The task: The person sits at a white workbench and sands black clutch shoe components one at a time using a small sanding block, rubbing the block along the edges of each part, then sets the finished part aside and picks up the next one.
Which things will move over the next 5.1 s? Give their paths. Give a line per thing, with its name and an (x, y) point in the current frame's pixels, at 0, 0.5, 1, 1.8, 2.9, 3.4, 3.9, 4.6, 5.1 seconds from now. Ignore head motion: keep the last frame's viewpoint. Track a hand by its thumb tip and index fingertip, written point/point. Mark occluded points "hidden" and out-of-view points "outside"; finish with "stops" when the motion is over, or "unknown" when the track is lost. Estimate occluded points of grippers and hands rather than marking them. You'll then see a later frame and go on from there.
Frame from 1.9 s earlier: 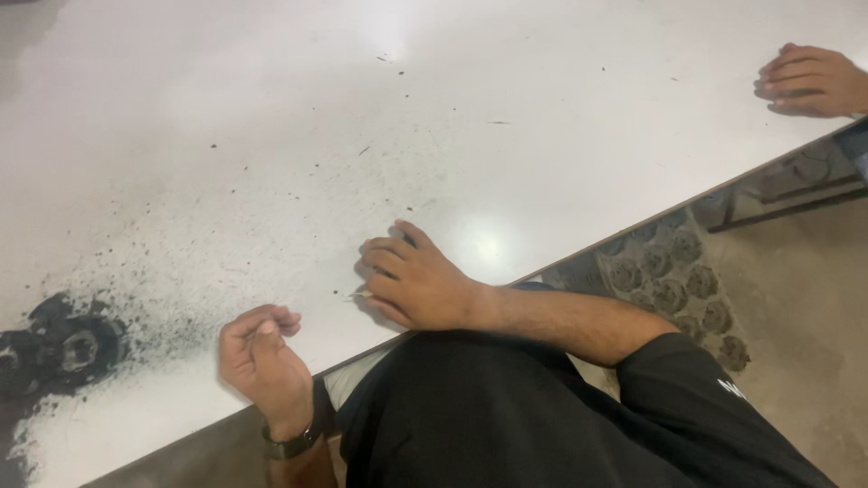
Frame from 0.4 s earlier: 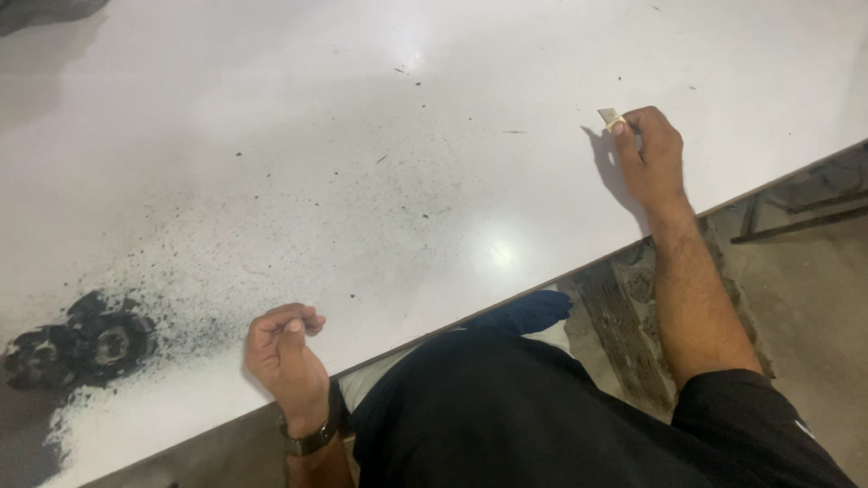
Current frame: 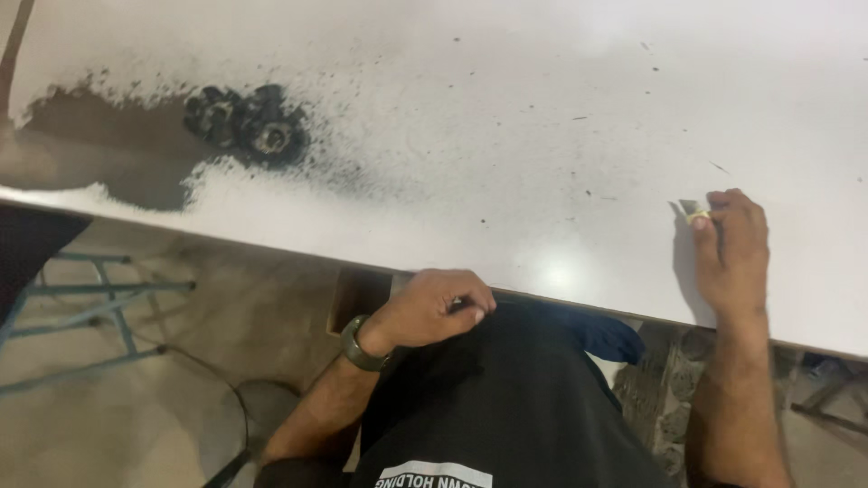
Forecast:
small blade tool with yellowish grip: (696, 213) (478, 297) (554, 251) (558, 240) (560, 251) (568, 253) (586, 256) (576, 298) (569, 301)
small black bobbin-shaped part: (269, 98) (269, 98) (270, 93) (522, 262) (544, 264) (549, 262) (553, 260) (555, 263) (554, 268)
left hand: (475, 314)/(481, 307) (344, 308)/(335, 292) (285, 92)/(251, 64) (511, 268)/(527, 244) (532, 276)/(545, 259) (538, 277)/(550, 263) (542, 274)/(543, 260) (545, 281)/(546, 267) (543, 293)/(548, 280)
right hand: (703, 216)/(705, 213) (481, 304)/(483, 301) (563, 257)/(550, 259) (568, 263)/(555, 255) (546, 296)/(554, 259) (544, 283)/(565, 259) (564, 279)/(577, 266) (566, 289)/(575, 287) (560, 295)/(567, 289)

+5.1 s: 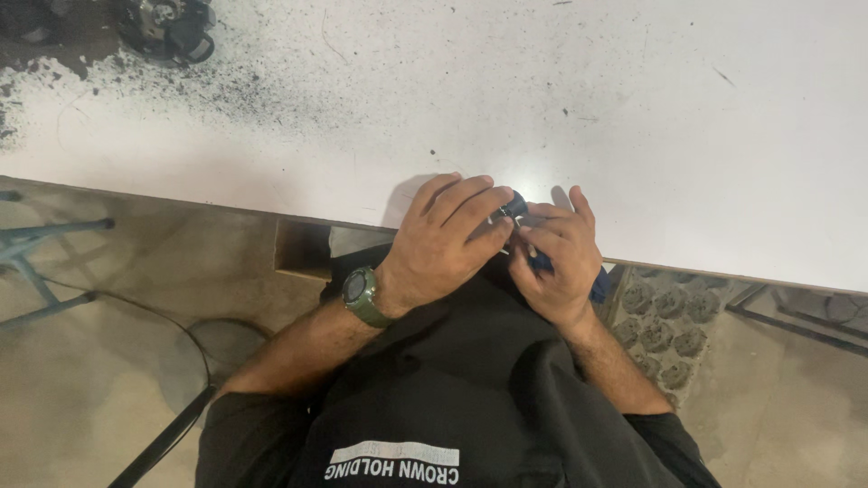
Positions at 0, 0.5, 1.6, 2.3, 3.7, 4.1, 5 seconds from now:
small blade tool with yellowish grip: (528, 244) (527, 251) (532, 173) (515, 184) (512, 244) (539, 204) (611, 96)
small black bobbin-shaped part: (513, 205) (509, 204) (498, 199) (495, 202) (502, 207) (501, 205) (542, 121)
left hand: (498, 238)/(505, 222) (493, 222)/(490, 213) (481, 210)/(484, 190) (465, 210)/(474, 196) (485, 218)/(480, 212) (484, 220)/(485, 213) (464, 213)/(470, 208)
right hand: (518, 236)/(526, 231) (514, 243)/(526, 243) (512, 227)/(521, 192) (490, 221)/(509, 198) (500, 235)/(512, 229) (493, 238)/(501, 226) (557, 146)/(580, 109)

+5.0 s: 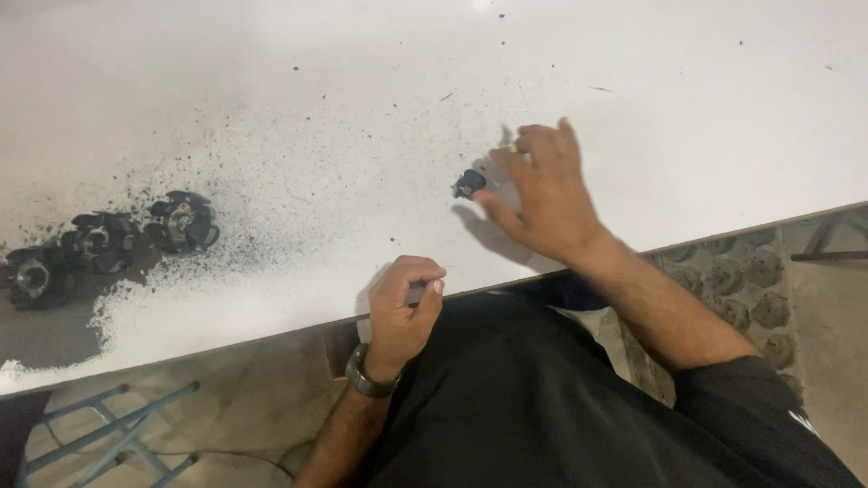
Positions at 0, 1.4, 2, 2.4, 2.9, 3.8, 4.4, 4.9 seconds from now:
small blade tool with yellowish grip: (513, 144) (841, 154) (558, 189) (522, 198) (520, 208) (530, 203) (537, 197) (498, 228)
black segmented round clutch part: (182, 222) (182, 222) (182, 222) (182, 222) (242, 237) (464, 264) (468, 271) (456, 268)
left hand: (437, 278)/(439, 272) (398, 291)/(400, 287) (365, 365)/(352, 354) (238, 244)/(171, 237) (288, 252)/(195, 200) (476, 309)/(419, 236) (499, 296)/(457, 235) (478, 305)/(454, 223)
right hand: (490, 196)/(495, 162) (822, 145)/(843, 133) (560, 200)/(576, 165) (521, 212)/(533, 182) (521, 223)/(529, 196) (531, 215)/(536, 192) (539, 205)/(545, 187) (497, 237)/(507, 215)

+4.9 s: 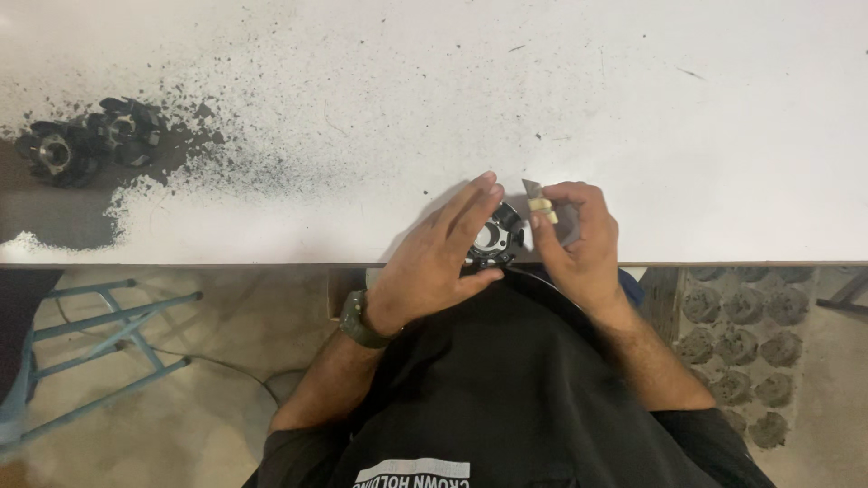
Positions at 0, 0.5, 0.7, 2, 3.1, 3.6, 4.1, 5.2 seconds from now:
small blade tool with yellowish grip: (540, 203) (521, 217) (520, 219) (527, 247) stops
left hand: (501, 279)/(499, 188) (478, 228)/(483, 210) (466, 248)/(462, 226) (491, 235)/(485, 216) (494, 227)/(487, 219) (490, 227)/(486, 222) (499, 230)/(493, 223) (498, 234)/(488, 220)
right hand: (537, 214)/(553, 192) (513, 222)/(528, 202) (512, 223)/(527, 205) (515, 245)/(526, 232) stops

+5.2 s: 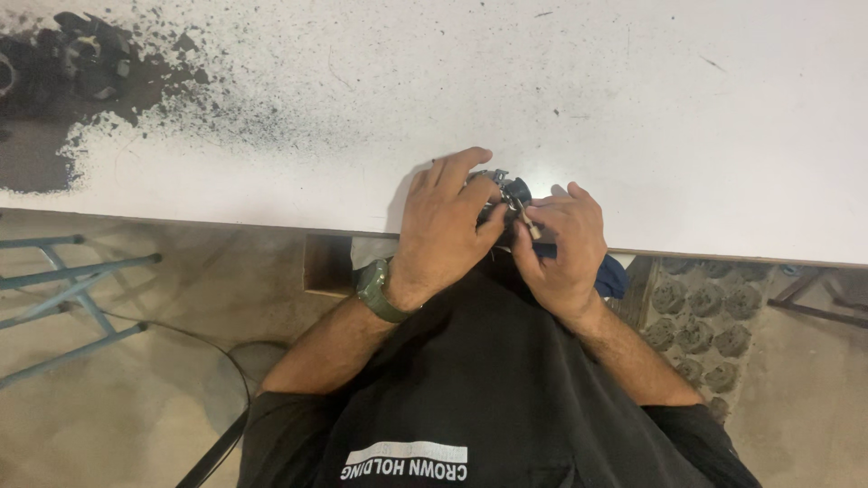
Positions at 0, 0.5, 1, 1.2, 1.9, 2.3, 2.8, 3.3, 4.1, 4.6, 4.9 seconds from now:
small blade tool with yellowish grip: (530, 226) (529, 227) (530, 225) (530, 225) (529, 227) (527, 229) (533, 227) (531, 227) (540, 211) (539, 212) (527, 226)
left hand: (502, 212)/(494, 196) (501, 205)/(498, 194) (505, 210)/(502, 202) (500, 205)/(497, 197) (496, 205)/(495, 200) (503, 210)/(497, 203) (494, 199)/(493, 191) (492, 202)/(493, 191) stops
right hand: (519, 222)/(532, 210) (518, 222)/(530, 210) (519, 220)/(528, 209) (518, 219)/(527, 208) (516, 222)/(527, 212) (516, 222)/(524, 211) (521, 223)/(533, 211) (521, 220)/(526, 213) (525, 205)/(539, 200) (526, 207)/(538, 201) (515, 222)/(525, 216)

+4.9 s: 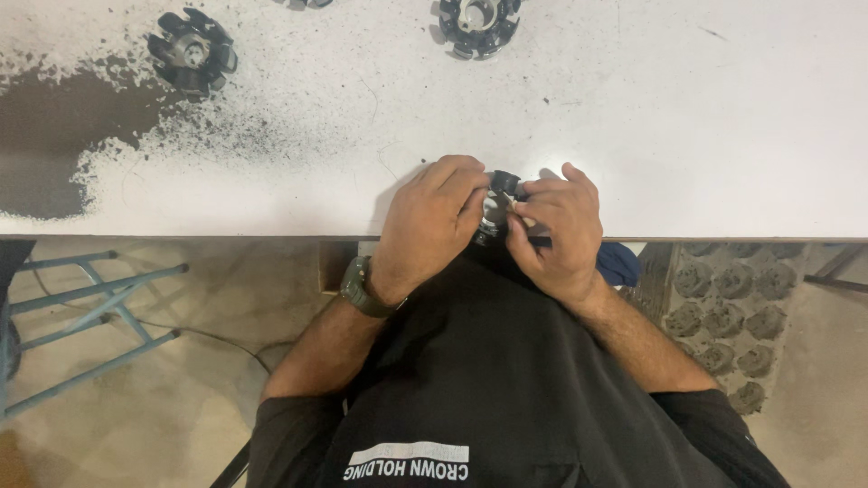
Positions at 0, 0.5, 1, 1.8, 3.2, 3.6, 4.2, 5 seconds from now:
small blade tool with yellowish grip: (525, 217) (521, 212) (517, 205) (732, 123) (630, 100) (630, 100) (628, 94) (590, 183)
black segmented round clutch part: (496, 206) (494, 204) (496, 204) (701, 125) (771, 104) stops
black segmented round clutch part: (476, 19) (476, 19) (476, 19) (476, 19) (476, 19) (476, 19) outside (508, 193)
left hand: (481, 191)/(482, 180) (474, 201)/(476, 188) (481, 206)/(478, 193) (323, 167)/(315, 153) (398, 164)/(383, 134) (394, 170)/(383, 142) (542, 7)/outside (517, 226)/(533, 189)
right hand: (513, 213)/(521, 207) (516, 212)/(523, 207) (516, 209)/(520, 205) (722, 136)/(734, 129) unknown

